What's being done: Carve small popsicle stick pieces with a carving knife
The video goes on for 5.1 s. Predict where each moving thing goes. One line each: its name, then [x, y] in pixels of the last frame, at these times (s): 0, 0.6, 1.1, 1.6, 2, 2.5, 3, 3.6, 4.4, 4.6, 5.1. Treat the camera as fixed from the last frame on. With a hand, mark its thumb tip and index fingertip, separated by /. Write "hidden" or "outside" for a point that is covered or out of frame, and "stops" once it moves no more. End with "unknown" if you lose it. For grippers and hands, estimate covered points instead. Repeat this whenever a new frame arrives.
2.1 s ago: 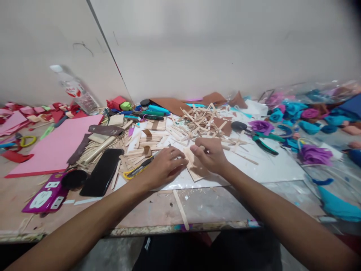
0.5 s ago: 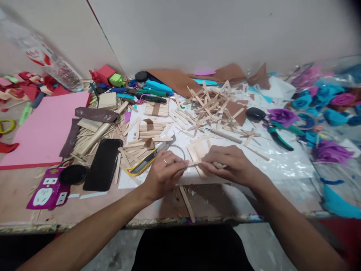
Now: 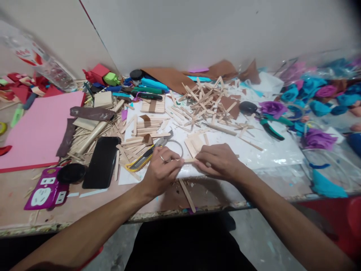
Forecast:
wooden-handled carving knife: [208, 164] [210, 163] [222, 157] [240, 150] [262, 140] [219, 109] [207, 116] [210, 130] [205, 124] [205, 125] [196, 129]
small popsicle stick piece: [189, 161] [187, 155] [194, 147] hidden hidden hidden hidden hidden [204, 158] [204, 158] [198, 156]
left hand: [182, 161]/[182, 167] [180, 161]/[185, 159] [187, 168]/[192, 155] [195, 175]/[201, 158] [201, 179]/[204, 160] [206, 178]/[210, 157] [204, 177]/[211, 156] [204, 177]/[210, 157] [200, 169]/[209, 163] [199, 169]/[210, 163] [200, 169]/[206, 164]
right hand: [195, 161]/[199, 162] [196, 156]/[203, 159] [201, 151]/[206, 158] [211, 156]/[214, 161] [296, 138]/[255, 150] [228, 77]/[219, 117] [200, 105]/[207, 128] [205, 114]/[207, 136] [203, 98]/[205, 127] [204, 99]/[205, 129] [190, 107]/[197, 133]

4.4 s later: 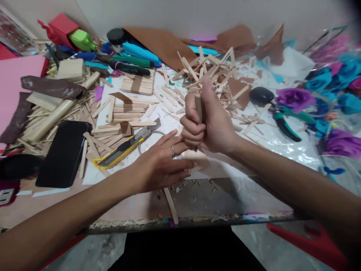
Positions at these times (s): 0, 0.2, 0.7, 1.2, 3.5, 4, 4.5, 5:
wooden-handled carving knife: [199, 114] [199, 116] [184, 122] [178, 117] hidden [217, 116] [208, 123] [201, 119]
small popsicle stick piece: [196, 159] [196, 159] [188, 156] hidden hidden hidden hidden hidden
left hand: [188, 172]/[201, 166] [188, 172]/[202, 166] [189, 173]/[197, 167] [189, 173]/[197, 167] [228, 126]/[193, 139] [200, 157]/[191, 153] [193, 172]/[190, 171] [189, 168]/[193, 169]
right hand: [199, 67]/[198, 119] [199, 70]/[198, 122] [173, 81]/[185, 127] [160, 83]/[179, 120] unknown

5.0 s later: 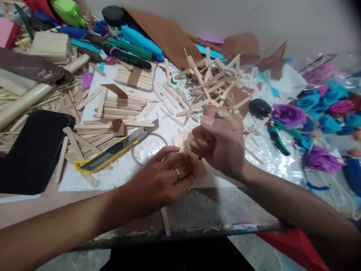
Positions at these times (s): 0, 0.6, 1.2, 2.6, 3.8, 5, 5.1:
wooden-handled carving knife: [213, 132] [217, 131] [216, 131] [219, 129] [235, 122] [229, 151] [231, 147]
left hand: [187, 177]/[191, 178] [193, 175]/[195, 175] [193, 175]/[196, 173] [196, 194]/[199, 168] [193, 188]/[196, 170] [196, 190]/[196, 169] [197, 191]/[197, 169]
right hand: [193, 115]/[215, 136] [202, 103]/[217, 130] [197, 109]/[216, 133] [234, 84]/[215, 129] [261, 68]/[226, 128] [247, 118]/[224, 158] [259, 111]/[226, 157]

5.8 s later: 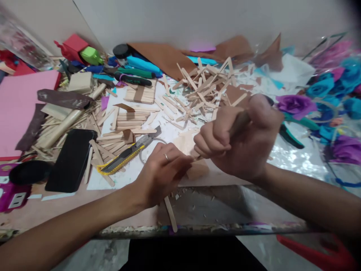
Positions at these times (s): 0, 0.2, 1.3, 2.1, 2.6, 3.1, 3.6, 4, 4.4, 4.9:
wooden-handled carving knife: [236, 126] [259, 118] [201, 154] [204, 150] [208, 126] [217, 130] [221, 125] [220, 142] [219, 146] [219, 155]
small popsicle stick piece: [195, 159] [192, 157] [183, 156] [190, 160] [194, 161] [194, 164] [197, 165] [197, 167] [196, 168] hidden
left hand: [191, 165]/[196, 162] [188, 162]/[193, 157] [179, 162]/[182, 163] [184, 167]/[190, 167] [187, 164]/[186, 171] [186, 167]/[186, 173] [187, 167]/[182, 174] [185, 174]/[188, 176] [187, 174]/[187, 175] [184, 174]/[183, 183]

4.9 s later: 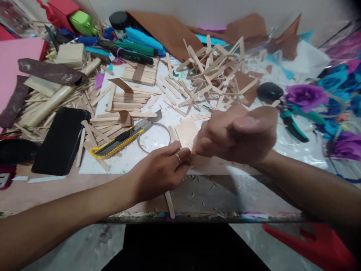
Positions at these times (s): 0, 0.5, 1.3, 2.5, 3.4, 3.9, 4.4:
wooden-handled carving knife: [231, 133] [232, 134] hidden [233, 119] [231, 137] hidden hidden
left hand: [184, 160]/[183, 170] [184, 160]/[183, 169] [186, 161]/[184, 169] [188, 158]/[187, 160] [186, 160]/[188, 158] [190, 159]/[185, 163] [185, 164]/[187, 166]
right hand: [229, 119]/[243, 141] [229, 120]/[244, 141] [211, 129]/[227, 143] [219, 99]/[239, 128] [248, 87]/[239, 142] unknown

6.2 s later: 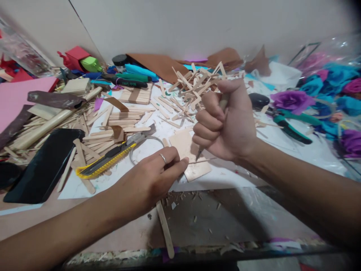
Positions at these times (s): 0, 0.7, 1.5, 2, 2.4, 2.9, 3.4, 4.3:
wooden-handled carving knife: [220, 111] [230, 146] [229, 145] [228, 129] [265, 148] [249, 124] [237, 130] [219, 141]
small popsicle stick piece: [199, 161] [192, 170] [195, 167] [196, 165] [194, 163] [202, 162] [199, 162] hidden
left hand: [188, 162]/[179, 174] [188, 167]/[180, 173] [185, 168]/[175, 178] [176, 173]/[188, 168] [181, 170]/[181, 177] [182, 169]/[194, 160] [183, 175]/[194, 166] [186, 166]/[186, 172]
right hand: [213, 74]/[226, 114] [217, 126]/[245, 157] [212, 132]/[224, 160] [255, 79]/[238, 141] unknown

